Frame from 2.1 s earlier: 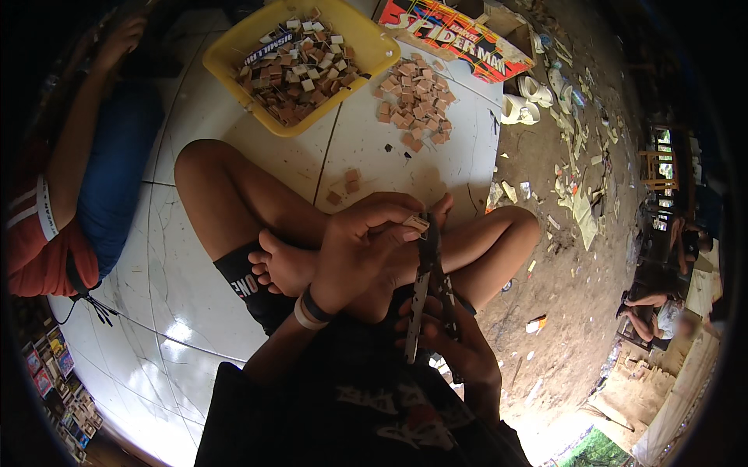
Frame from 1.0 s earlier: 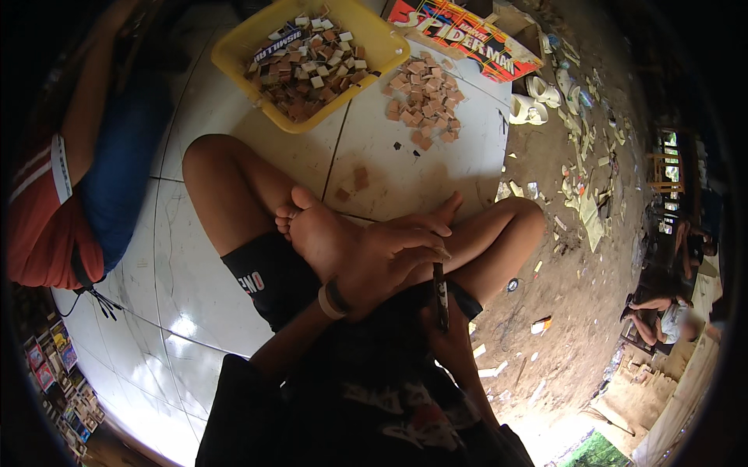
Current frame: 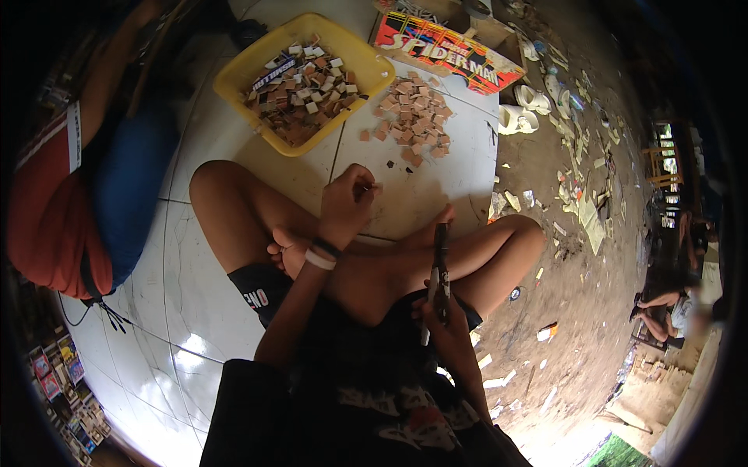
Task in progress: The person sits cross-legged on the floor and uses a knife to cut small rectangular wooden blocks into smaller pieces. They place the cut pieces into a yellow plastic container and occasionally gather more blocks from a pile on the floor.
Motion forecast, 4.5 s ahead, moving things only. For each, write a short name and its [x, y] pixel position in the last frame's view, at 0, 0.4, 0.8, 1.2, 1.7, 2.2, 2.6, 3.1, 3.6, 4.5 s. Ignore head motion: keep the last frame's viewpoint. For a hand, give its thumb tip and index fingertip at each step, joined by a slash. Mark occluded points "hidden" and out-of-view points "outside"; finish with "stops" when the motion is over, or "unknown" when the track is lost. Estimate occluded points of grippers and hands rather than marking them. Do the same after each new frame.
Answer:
metal pliers with worn white handles: [439, 277] [431, 274] [433, 276] [434, 277] [426, 268] [443, 275] [434, 276] [434, 277] [434, 279] [430, 282]
small square wooden piece: [367, 187] [407, 218] [408, 222] [407, 223] [414, 222] [390, 200] [393, 208] stops
left hand: [374, 194]/[371, 187] [406, 225]/[409, 209] [406, 230]/[411, 215] [405, 230]/[410, 215] [408, 223]/[413, 211] [395, 210]/[393, 195] [401, 219]/[400, 202] stops
right hand: [423, 304]/[426, 283] [414, 313]/[418, 292] [417, 314]/[422, 292] [420, 315]/[430, 286] [424, 303]/[439, 259] [432, 313]/[446, 263] [423, 318]/[435, 270] stops

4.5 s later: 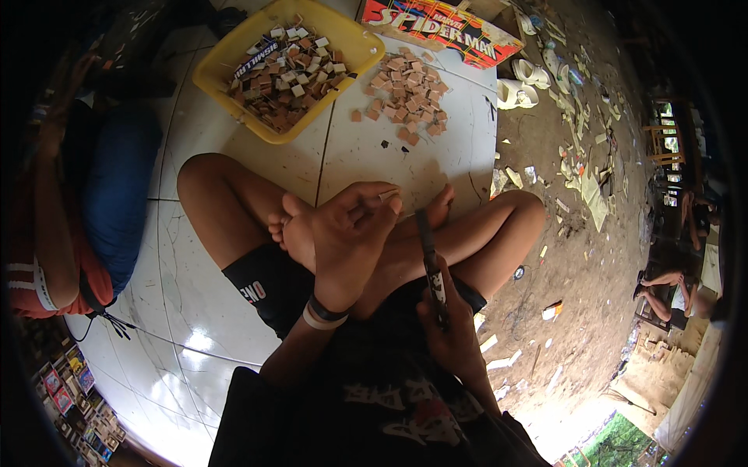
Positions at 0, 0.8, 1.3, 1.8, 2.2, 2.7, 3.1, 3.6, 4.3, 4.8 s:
metal pliers with worn white handles: [431, 269] [431, 281] [430, 278] [432, 280] [425, 278] [426, 280] [451, 270] [437, 268] [422, 268] [423, 268]
small square wooden piece: [388, 193] [409, 202] [412, 216] [418, 220] [417, 224] [421, 241] [359, 165] [376, 133] stops
small square wooden piece: hidden hidden hidden [337, 208] [337, 208] [337, 208] hidden hidden [396, 213] [395, 214]
left hand: [399, 202]/[395, 189] [395, 200]/[404, 196] [403, 215]/[407, 207] [408, 222]/[410, 210] [407, 228]/[409, 214] [410, 246]/[415, 233] [359, 173]/[359, 157] [339, 210]/[338, 204] [383, 222]/[395, 203] [381, 224]/[395, 204]
right hand: [421, 307]/[436, 257] [426, 329]/[409, 310] [425, 324]/[414, 298] [428, 323]/[415, 299] [415, 324]/[403, 310] [415, 302]/[424, 291] [435, 296]/[437, 284] [421, 298]/[425, 281] [411, 308]/[413, 285] [411, 310]/[419, 274]

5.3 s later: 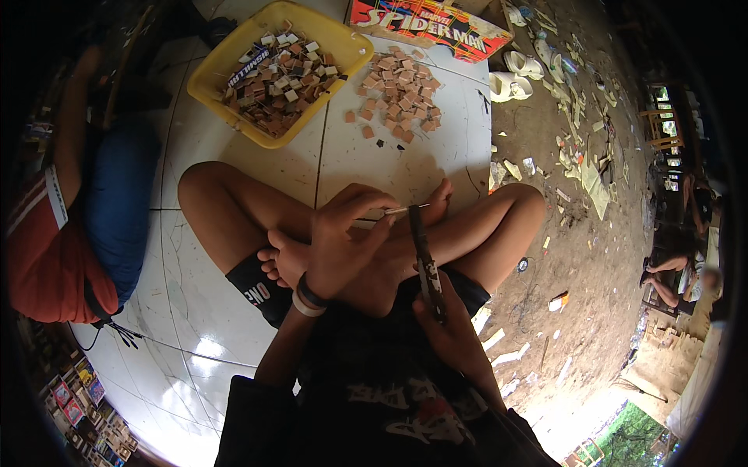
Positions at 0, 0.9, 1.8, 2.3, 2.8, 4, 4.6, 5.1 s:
metal pliers with worn white handles: [425, 263] [442, 250] [425, 262] [425, 264] [424, 265] [428, 275] [421, 274] [420, 275]
small square wooden piece: [394, 211] [368, 187] [376, 193] [380, 198] [380, 200] [369, 186] [395, 217] [396, 223]
left hand: [382, 216]/[392, 200] [370, 199]/[372, 178] [381, 207]/[379, 185] [398, 213]/[392, 190] [395, 212]/[390, 191] [376, 206]/[376, 187] [390, 231]/[397, 214] [392, 237]/[402, 217]
right hand: [415, 303]/[423, 264] [431, 288]/[447, 238] [418, 303]/[429, 252] [414, 301]/[431, 251] [414, 304]/[428, 251] [419, 312]/[412, 280] [419, 324]/[406, 293] [420, 326]/[406, 296]

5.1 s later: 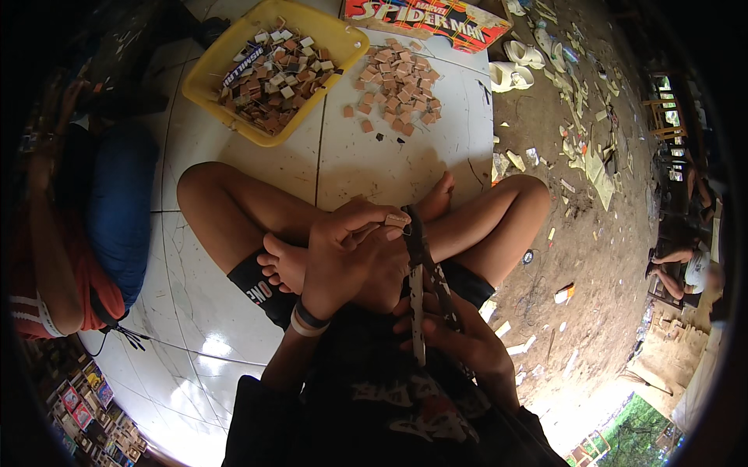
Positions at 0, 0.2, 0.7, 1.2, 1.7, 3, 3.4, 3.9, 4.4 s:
metal pliers with worn white handles: [422, 272] [422, 272] [420, 273] [419, 271] [412, 262] [424, 253] [421, 254] [421, 256] [406, 247]
small square wooden piece: [396, 219] [397, 220] [395, 223] [395, 225] [393, 239] hidden hidden hidden hidden
small square wooden piece: hidden hidden hidden hidden [366, 200] [386, 194] [394, 201] [394, 202] [392, 207]
left hand: [393, 234]/[402, 214] [393, 232]/[402, 215] [390, 234]/[402, 216] [389, 234]/[401, 218] [389, 241]/[398, 231] [383, 197]/[391, 184] [390, 209]/[397, 192] [387, 210]/[399, 194] [387, 207]/[389, 191]
right hand: [423, 324]/[408, 293] [422, 324]/[407, 296] [418, 325]/[405, 303] [414, 326]/[401, 308] [393, 301]/[396, 289] [417, 290]/[427, 254] [415, 297]/[422, 257] [415, 297]/[426, 255] [416, 290]/[425, 232]

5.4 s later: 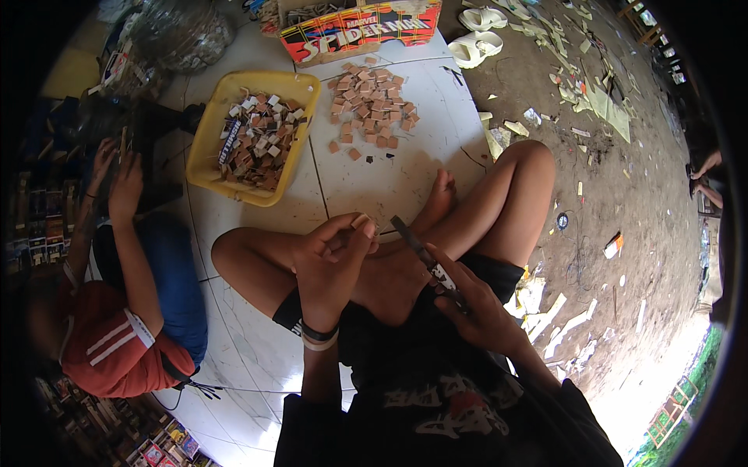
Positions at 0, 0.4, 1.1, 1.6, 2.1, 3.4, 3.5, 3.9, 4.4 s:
metal pliers with worn white handles: [429, 262] [427, 265] [424, 288] [437, 272] [435, 275] [429, 277] [429, 278] [424, 262] [461, 260]
small square wooden piece: [360, 221] [357, 219] [369, 230] [366, 218] [395, 232] [396, 239] [398, 241] [405, 242] [342, 138]
left hand: [369, 227]/[365, 216] [367, 224]/[365, 213] [384, 238]/[387, 218] [366, 226]/[368, 213] [395, 238]/[395, 225] [394, 246]/[394, 233] [395, 246]/[395, 233] [399, 248]/[400, 237] [355, 139]/[339, 135]
right hand: [439, 303]/[433, 246] [435, 303]/[432, 247] [446, 336]/[416, 286] [442, 313]/[431, 267] [443, 319]/[432, 272] [426, 324]/[423, 325] [422, 322]/[424, 329] [433, 297]/[437, 280] [466, 294]/[479, 255]

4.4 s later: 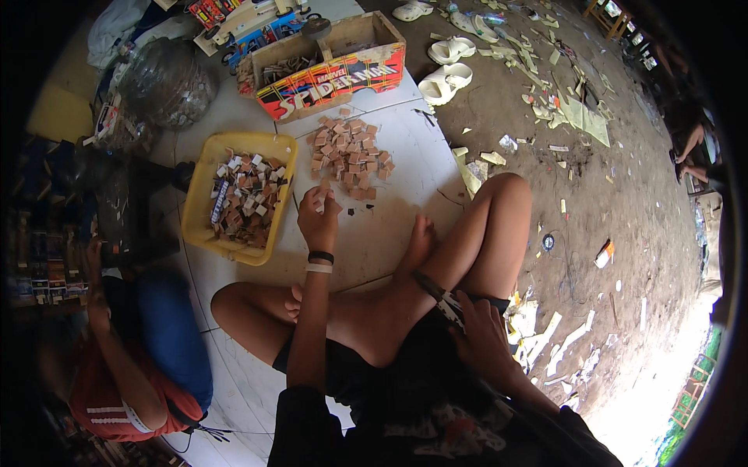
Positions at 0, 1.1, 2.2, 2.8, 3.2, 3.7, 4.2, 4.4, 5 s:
wooden Spider-Man toolbox: [326, 70] [322, 65] [339, 85] stops
small white stick-like piece: hidden hidden hidden hidden hidden hidden hidden [383, 76] [338, 10]
left hand: [335, 192]/[322, 189] [343, 200]/[310, 184] [343, 200]/[310, 182] [347, 202]/[307, 180] [349, 201]/[306, 180] [347, 200]/[309, 181] [348, 199]/[314, 181] stops
right hand: [454, 331]/[463, 292] [373, 80]/[364, 50] [380, 88]/[375, 83] [354, 158]/[352, 146] [317, 176]/[306, 165] [380, 93]/[374, 84] [383, 75]/[382, 69] [379, 66]/[381, 59] [336, 24]/outside

